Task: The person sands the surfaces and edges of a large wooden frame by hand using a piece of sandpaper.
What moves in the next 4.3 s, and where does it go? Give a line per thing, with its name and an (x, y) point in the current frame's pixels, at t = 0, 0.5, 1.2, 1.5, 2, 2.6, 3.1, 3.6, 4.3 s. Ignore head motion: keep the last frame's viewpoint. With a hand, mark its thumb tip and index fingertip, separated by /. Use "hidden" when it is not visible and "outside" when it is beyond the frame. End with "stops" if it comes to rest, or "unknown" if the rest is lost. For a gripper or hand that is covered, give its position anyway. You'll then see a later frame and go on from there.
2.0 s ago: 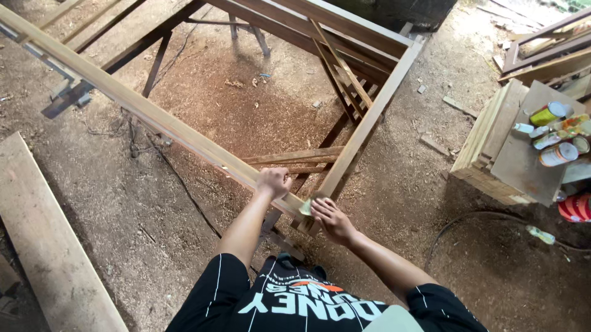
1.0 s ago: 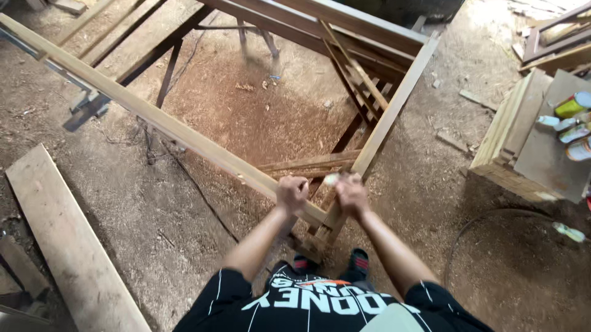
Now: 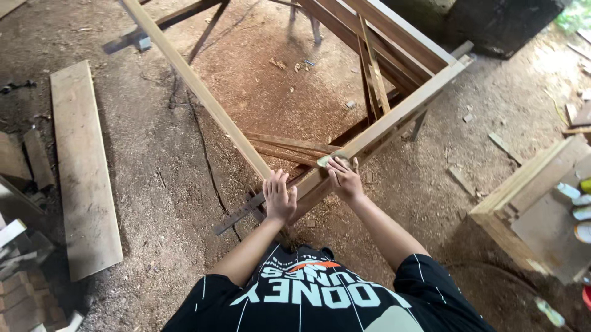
pale green folded sandpaper: (327, 161) (341, 179) (296, 176) (334, 149) (345, 143) (360, 130) (376, 119) (362, 138) (379, 118)
left hand: (293, 187)/(285, 174) (296, 187)/(288, 176) (296, 188)/(289, 177) (295, 190)/(290, 180) (300, 186)/(293, 177) (310, 168)/(306, 176) stops
right hand: (328, 172)/(324, 167) (351, 181)/(339, 175) (304, 185)/(300, 179) (331, 158)/(332, 154) (345, 150)/(341, 148) (360, 140)/(355, 136) (372, 128)/(365, 130) (362, 140)/(365, 153) (377, 127)/(369, 128)

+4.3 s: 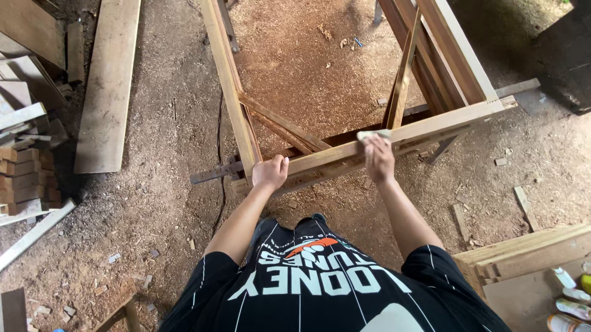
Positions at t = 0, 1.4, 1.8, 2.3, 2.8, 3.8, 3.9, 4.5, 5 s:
pale green folded sandpaper: (373, 136) (348, 134) (380, 126) (377, 132) (362, 141) (379, 127) (369, 136) (379, 132) (406, 120)
left hand: (287, 158)/(281, 168) (291, 162)/(282, 157) (295, 163)/(285, 151) (333, 145)/(326, 147) (328, 141)/(326, 134) (350, 143)/(345, 136) (353, 146)/(347, 137) (351, 142)/(348, 142) (357, 145)/(349, 143)
right hand: (366, 144)/(360, 142) (341, 141)/(337, 143) (373, 137)/(367, 130) (377, 141)/(368, 139) (364, 145)/(358, 145) (381, 135)/(373, 134) (376, 143)/(368, 140) (382, 141)/(376, 136) (404, 128)/(396, 133)

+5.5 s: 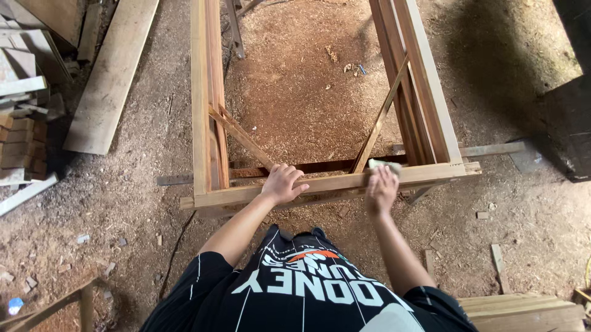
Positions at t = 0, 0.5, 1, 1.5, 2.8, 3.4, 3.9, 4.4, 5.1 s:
pale green folded sandpaper: (384, 166) (372, 167) (350, 174) (336, 175) (401, 168) (423, 159) (405, 163) (386, 172) (408, 171)
left hand: (306, 186)/(300, 176) (300, 180)/(298, 179) (299, 183)/(297, 181) (300, 181)/(298, 180) (348, 180)/(342, 174) (349, 176)/(342, 174) (354, 180)/(344, 172) (352, 175)/(342, 175) (355, 179)/(343, 174)
right hand: (372, 178)/(370, 171) (364, 175)/(359, 173) (350, 184)/(346, 177) (338, 183)/(332, 178) (398, 178)/(390, 174) (414, 169)/(408, 166) (406, 174)/(399, 169) (391, 186)/(385, 180) (411, 184)/(402, 179)

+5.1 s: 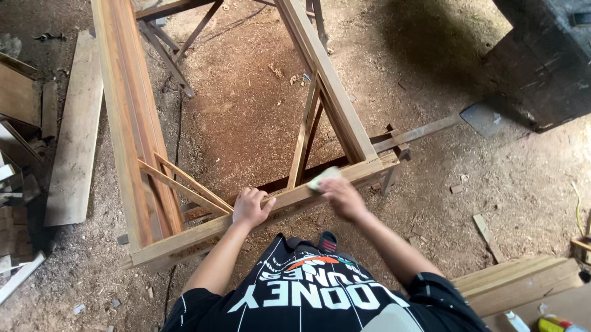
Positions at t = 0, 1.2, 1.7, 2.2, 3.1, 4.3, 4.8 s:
pale green folded sandpaper: (324, 179) (299, 188) (296, 187) (308, 173) (346, 160) (346, 165) (355, 168)
left hand: (274, 200)/(265, 197) (267, 200)/(258, 199) (269, 202)/(261, 198) (268, 201)/(261, 199) (270, 198)/(263, 196) (272, 194)/(267, 192) (304, 180)/(301, 179)
right hand: (328, 192)/(322, 188) (300, 198)/(298, 196) (299, 200)/(296, 192) (308, 182)/(306, 181) (341, 174)/(339, 169) (342, 174)/(340, 176) (355, 177)/(356, 171)

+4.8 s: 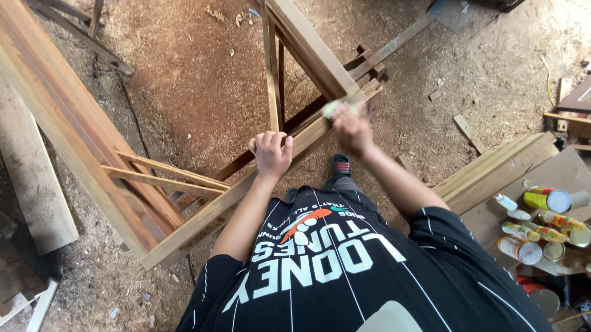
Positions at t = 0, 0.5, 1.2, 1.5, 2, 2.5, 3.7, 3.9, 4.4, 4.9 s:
pale green folded sandpaper: (338, 108) (345, 103) (355, 85) (342, 66) (331, 55) (328, 52) (344, 79) (349, 85) (351, 89) (345, 77)
left hand: (290, 138)/(286, 137) (315, 119)/(311, 118) (318, 113)/(314, 114) (318, 112)/(314, 114) (315, 112)/(310, 115) (315, 114)/(311, 117) (317, 120)/(312, 122) (319, 118)/(314, 120) (330, 107)/(326, 106) (329, 106)/(322, 108)
right hand: (341, 118)/(339, 111) (346, 115)/(347, 115) (355, 102)/(349, 93) (342, 85)/(337, 76) (331, 74)/(328, 69) (327, 70)/(325, 65) (344, 96)/(341, 86) (347, 100)/(343, 92) (351, 103)/(343, 95) (344, 87)/(338, 82)

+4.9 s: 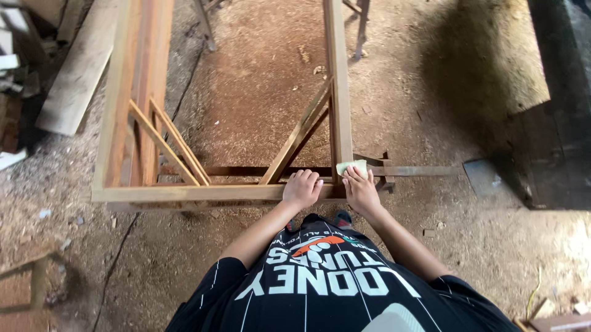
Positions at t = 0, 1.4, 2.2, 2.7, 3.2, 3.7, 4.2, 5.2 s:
pale green folded sandpaper: (351, 168) (347, 139) (351, 166) (351, 170) (352, 165) (351, 144) (367, 139) (343, 136)
left hand: (321, 181)/(316, 179) (314, 174)/(310, 174) (314, 176)/(309, 179) (315, 175)/(310, 177) (320, 174)/(318, 172) (357, 176)/(343, 159) (362, 168)/(343, 163) (356, 172)/(341, 163)
right hand: (345, 176)/(345, 168) (346, 155)/(343, 147) (348, 175)/(346, 168) (346, 181)/(345, 169) (351, 176)/(349, 170) (351, 152)/(346, 143) (368, 138)/(364, 141) (346, 142)/(340, 137)

